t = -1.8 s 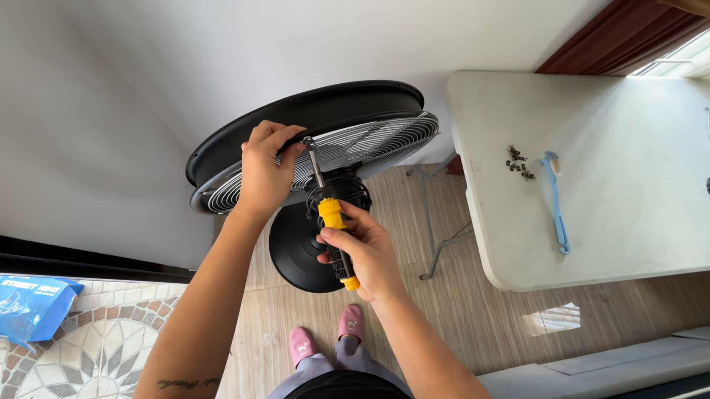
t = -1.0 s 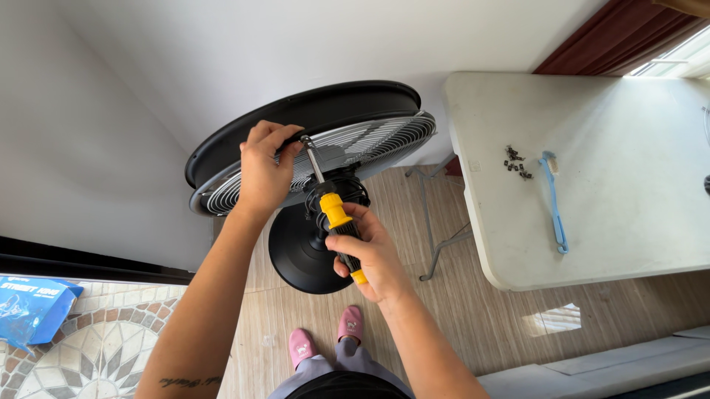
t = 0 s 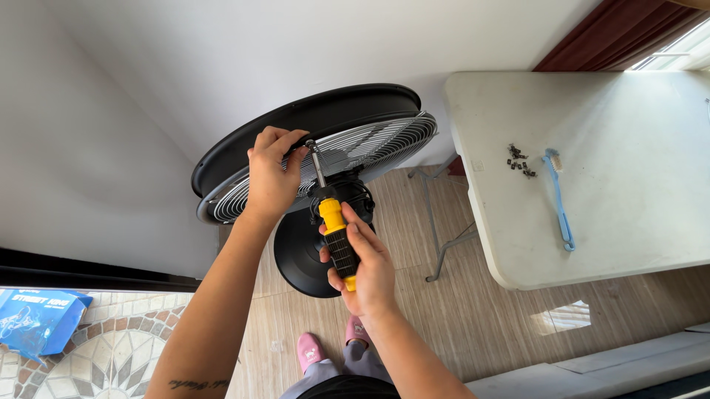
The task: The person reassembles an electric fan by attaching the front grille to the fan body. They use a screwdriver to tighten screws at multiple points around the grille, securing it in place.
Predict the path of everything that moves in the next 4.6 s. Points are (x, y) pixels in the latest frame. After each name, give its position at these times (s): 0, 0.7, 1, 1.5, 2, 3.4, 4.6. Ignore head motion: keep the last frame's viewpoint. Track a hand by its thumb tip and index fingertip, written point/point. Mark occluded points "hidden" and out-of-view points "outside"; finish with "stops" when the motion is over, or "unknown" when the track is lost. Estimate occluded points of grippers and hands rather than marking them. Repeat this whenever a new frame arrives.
yellow and black screwdriver: (331, 214) (339, 215) (326, 213) (325, 213) (332, 214) (415, 98) (368, 64)
left hand: (304, 150)/(306, 134) (303, 148)/(303, 133) (299, 148)/(303, 132) (300, 149)/(304, 135) (299, 149)/(304, 135) (314, 157)/(306, 139) (257, 170)/(247, 154)
right hand: (356, 227)/(345, 204) (337, 234)/(349, 205) (327, 232)/(328, 204) (341, 228)/(338, 202) (346, 224)/(341, 199) (380, 150)/(387, 129) (361, 129)/(367, 100)

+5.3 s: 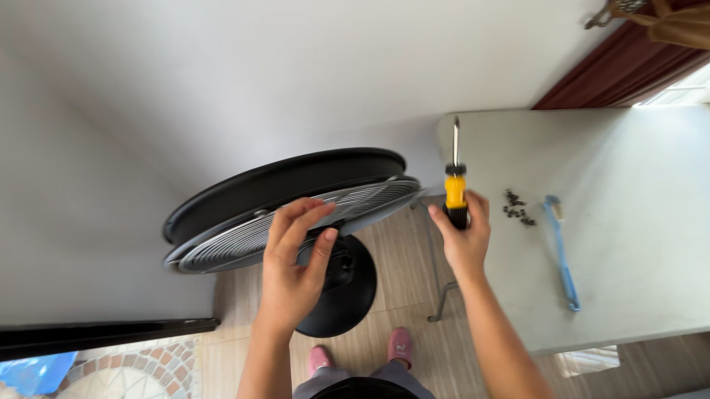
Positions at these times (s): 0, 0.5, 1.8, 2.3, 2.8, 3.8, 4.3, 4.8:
yellow and black screwdriver: (455, 190) (493, 246) (483, 256) (495, 269) stops
small metal screw: hidden hidden hidden hidden hidden (499, 212) (501, 214) (514, 213)
left hand: (335, 231)/(331, 208) (447, 240)/(447, 220) (477, 245)/(476, 228) (469, 241)/(464, 225) (470, 237)/(465, 221) (470, 233)/(465, 219) (470, 233)/(466, 220) (479, 239)/(474, 228)
right hand: (432, 208)/(456, 194) (479, 256)/(489, 249) (487, 259)/(497, 243) (496, 227)/(498, 215) (491, 223)/(494, 219) (501, 215)/(505, 211) (505, 215)/(507, 214) (516, 215)/(515, 216)

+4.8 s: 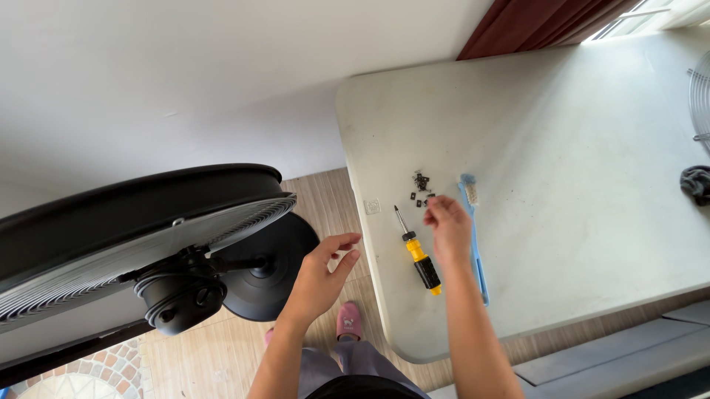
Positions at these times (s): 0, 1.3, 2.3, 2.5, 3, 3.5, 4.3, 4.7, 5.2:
small metal screw: (430, 197) (345, 277) (343, 286) (358, 289) (380, 282) (379, 272) (329, 255) (266, 219) (255, 210)
small black clip nut: hidden (321, 273) (339, 285) (355, 290) (376, 284) (376, 273) (314, 267) hidden hidden
left hand: (358, 252)/(359, 236) (315, 283)/(318, 261) (336, 302)/(332, 281) (353, 303)/(351, 285) (369, 291)/(373, 279) (370, 278)/(374, 271) (314, 273)/(308, 260) (175, 228)/(163, 198) (170, 235)/(194, 203)
right hand: (433, 200)/(432, 201) (346, 285)/(350, 274) (354, 295)/(345, 288) (366, 296)/(367, 284) (388, 289)/(389, 281) (385, 283)/(386, 265) (335, 260)/(333, 252) (273, 222)/(267, 217) (260, 209)/(258, 210)

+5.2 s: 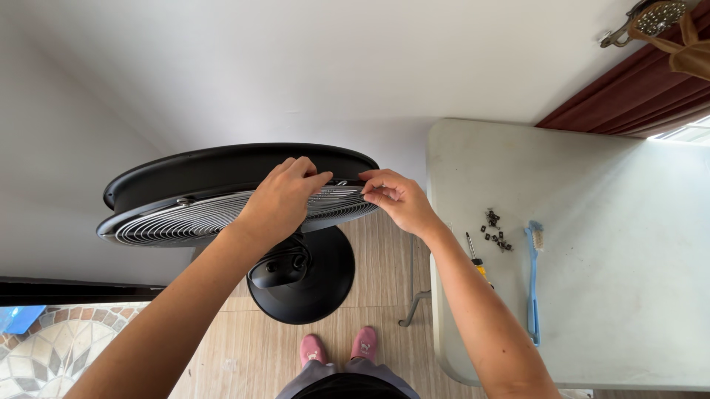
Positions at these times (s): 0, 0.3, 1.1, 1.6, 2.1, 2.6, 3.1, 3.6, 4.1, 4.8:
small metal screw: (362, 195) (355, 189) (346, 188) (348, 186) (342, 189) (347, 187) (346, 185) (345, 197) (342, 199) (346, 191)
left hand: (300, 194)/(327, 174) (303, 188)/(326, 172) (314, 185)/(311, 173) (309, 185)/(310, 176) (312, 185)/(313, 175) (201, 198)/(184, 172) (187, 209)/(182, 192) stops
right hand: (366, 195)/(364, 195) (360, 190)/(357, 188) (352, 189)/(350, 187) (353, 186)/(351, 182) (346, 192)/(345, 188) (351, 191)/(351, 189) (351, 187)/(349, 185) (350, 199)/(348, 194) (347, 204)/(346, 199) (351, 193)/(350, 190)

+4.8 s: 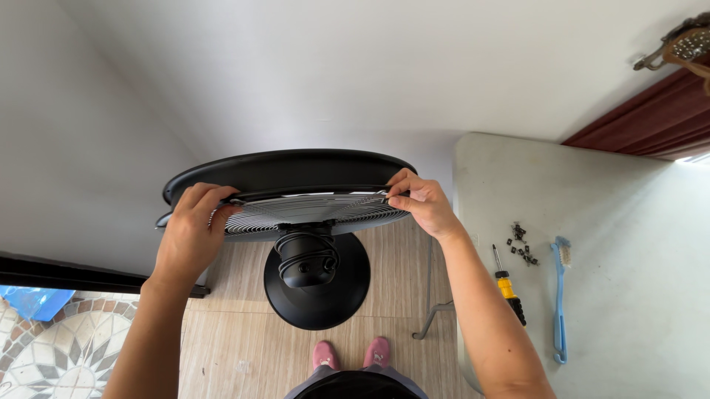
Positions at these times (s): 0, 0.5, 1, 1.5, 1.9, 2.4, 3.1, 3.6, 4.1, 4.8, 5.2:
left hand: (237, 205)/(233, 190) (237, 205)/(228, 189) (232, 204)/(224, 189) (239, 194)/(228, 178) (242, 192)/(231, 174) (244, 189)/(232, 172) stops
right hand: (391, 201)/(390, 198) (392, 205)/(391, 202) (391, 208)/(390, 204) (395, 197)/(393, 192) stops

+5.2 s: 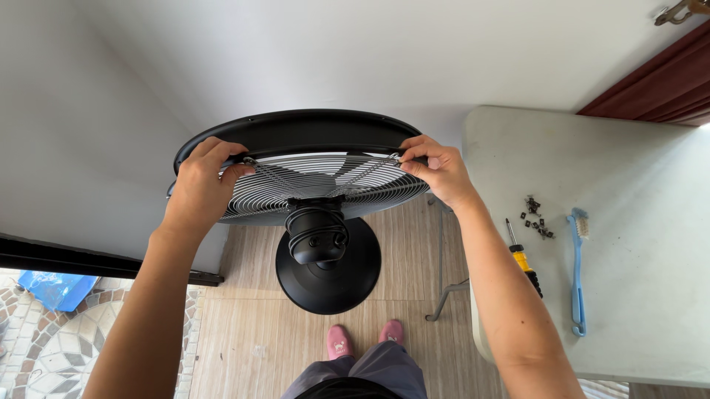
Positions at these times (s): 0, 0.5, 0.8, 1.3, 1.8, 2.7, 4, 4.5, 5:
right hand: (401, 168)/(401, 162) (397, 165)/(399, 158) (399, 162)/(401, 156) (398, 162)/(401, 156) (397, 163)/(401, 159) (393, 159)/(390, 148) (391, 158)/(386, 151) stops

